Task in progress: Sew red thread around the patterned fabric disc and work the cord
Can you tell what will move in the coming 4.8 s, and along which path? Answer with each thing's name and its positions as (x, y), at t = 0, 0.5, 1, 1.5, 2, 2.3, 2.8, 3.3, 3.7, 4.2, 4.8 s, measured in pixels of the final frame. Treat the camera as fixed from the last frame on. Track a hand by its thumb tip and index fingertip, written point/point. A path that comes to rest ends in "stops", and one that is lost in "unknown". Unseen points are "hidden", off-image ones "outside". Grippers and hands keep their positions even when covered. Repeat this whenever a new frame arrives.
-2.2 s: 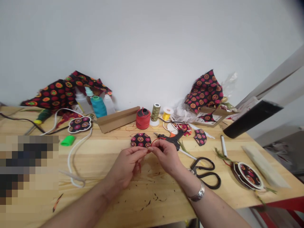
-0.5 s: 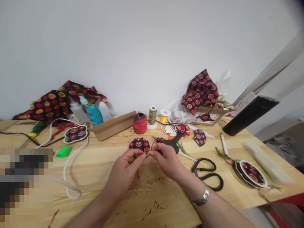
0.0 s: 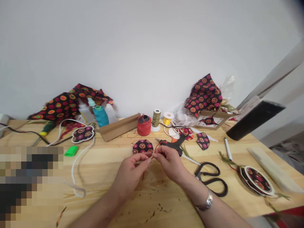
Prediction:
thin red cord: (152, 156) (151, 158) (154, 161) (152, 160) (153, 160) (152, 162) (154, 163) (154, 163) (151, 160) (148, 159) (147, 158)
left hand: (152, 159)/(153, 164) (152, 164)/(156, 166) (153, 165)/(157, 168) (149, 163)/(154, 154) (152, 162)/(155, 160) (151, 161)/(156, 162) (153, 163)/(156, 163) (153, 163)/(156, 164) (150, 158)/(152, 162) (148, 154)/(149, 156) (147, 154)/(146, 156)
right hand: (154, 154)/(155, 159) (154, 154)/(156, 159) (153, 154)/(157, 158) (153, 157)/(155, 162) (153, 157)/(154, 160) (153, 158)/(155, 162) (153, 159)/(155, 163) (152, 160)/(155, 163) (155, 152)/(154, 162) (149, 165)/(146, 168) (154, 157)/(150, 163)

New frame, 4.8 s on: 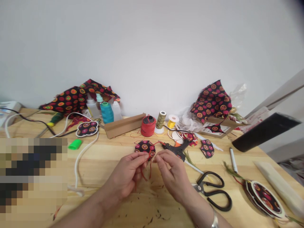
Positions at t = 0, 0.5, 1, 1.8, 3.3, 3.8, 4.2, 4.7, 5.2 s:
thin red cord: (150, 159) (153, 159) (156, 159) stops
left hand: (151, 155)/(149, 157) (155, 160)/(155, 164) (156, 160)/(156, 166) (156, 161)/(154, 170) (158, 166)/(157, 171) (156, 169)/(161, 177) (155, 167)/(158, 173) (157, 164)/(158, 154) (155, 163)/(159, 164)
right hand: (157, 160)/(152, 165) (153, 159)/(150, 159) (154, 157)/(154, 161) (155, 156)/(155, 163) (159, 156)/(158, 160) (157, 155)/(160, 161) (157, 155)/(161, 161) (156, 157)/(158, 161) (156, 159)/(158, 163)

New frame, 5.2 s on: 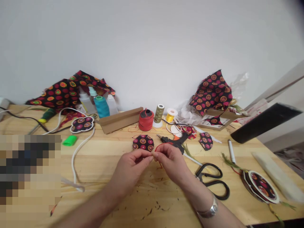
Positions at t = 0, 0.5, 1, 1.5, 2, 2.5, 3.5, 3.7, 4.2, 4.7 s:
thin red cord: (155, 154) (154, 156) (153, 154) (151, 152) (148, 156) (152, 151) (154, 153) stops
left hand: (153, 157)/(157, 157) (153, 158)/(156, 160) (151, 153)/(152, 157) (150, 152)/(151, 153) (149, 150)/(150, 153) (150, 150)/(150, 151) (152, 155)/(156, 156) (153, 155)/(156, 157) (154, 154)/(156, 157) (154, 157)/(158, 157)
right hand: (154, 152)/(156, 157) (152, 155)/(154, 159) (156, 151)/(153, 158) (155, 152)/(155, 158) (148, 166)/(145, 172) (157, 154)/(151, 158) (152, 152)/(153, 155) (153, 152)/(155, 155) (155, 151)/(157, 156) (155, 152)/(157, 158)

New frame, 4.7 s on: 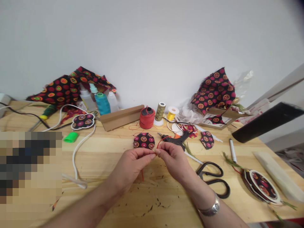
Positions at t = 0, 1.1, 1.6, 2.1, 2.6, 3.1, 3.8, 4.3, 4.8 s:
left hand: (155, 154)/(159, 154) (152, 149)/(153, 147) (157, 158)/(157, 163) (157, 159)/(160, 163) (146, 149)/(146, 145) (154, 155)/(157, 152) (155, 158)/(157, 160) stops

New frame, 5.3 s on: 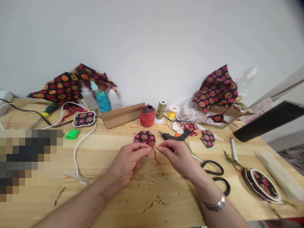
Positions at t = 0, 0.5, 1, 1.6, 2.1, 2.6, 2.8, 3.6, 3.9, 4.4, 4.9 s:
left hand: (153, 147)/(153, 150) (150, 145)/(150, 147) (151, 145)/(150, 146) (155, 149)/(157, 151) (155, 151)/(155, 154) (156, 151)/(155, 156) (156, 150)/(155, 156) (159, 158)/(159, 162) (158, 157)/(161, 162) (150, 148)/(152, 140) (157, 152)/(160, 150)
right hand: (159, 147)/(157, 154) (149, 162)/(148, 171) (158, 147)/(155, 156) (154, 148)/(153, 150) (155, 148)/(158, 152) (158, 146)/(159, 152) (159, 145)/(160, 151) (159, 144)/(161, 150) (158, 144)/(160, 151) (157, 145)/(160, 151) (156, 147)/(159, 152)

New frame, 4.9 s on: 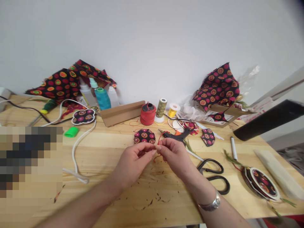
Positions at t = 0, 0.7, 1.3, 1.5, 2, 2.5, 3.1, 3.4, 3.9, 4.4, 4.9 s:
thin red cord: (157, 150) (156, 151) (154, 149) (154, 148) (151, 146) (151, 144) (155, 145) (155, 147) (156, 148) (158, 147) (159, 149)
left hand: (156, 151)/(160, 148) (156, 151)/(158, 154) (153, 147)/(153, 150) (152, 146)/(153, 148) (150, 143)/(152, 144) (151, 144)/(151, 145) (154, 147)/(156, 149) (154, 148)/(155, 151) (155, 148)/(156, 154) (155, 149)/(156, 151) (158, 155)/(161, 159)
right hand: (156, 145)/(159, 150) (154, 148)/(157, 153) (158, 147)/(153, 149) (158, 146)/(158, 152) (151, 156)/(149, 157) (147, 169)/(146, 171) (155, 144)/(152, 150) (153, 148)/(155, 150) (157, 145)/(158, 150) (161, 141)/(161, 147) (160, 143)/(160, 149)

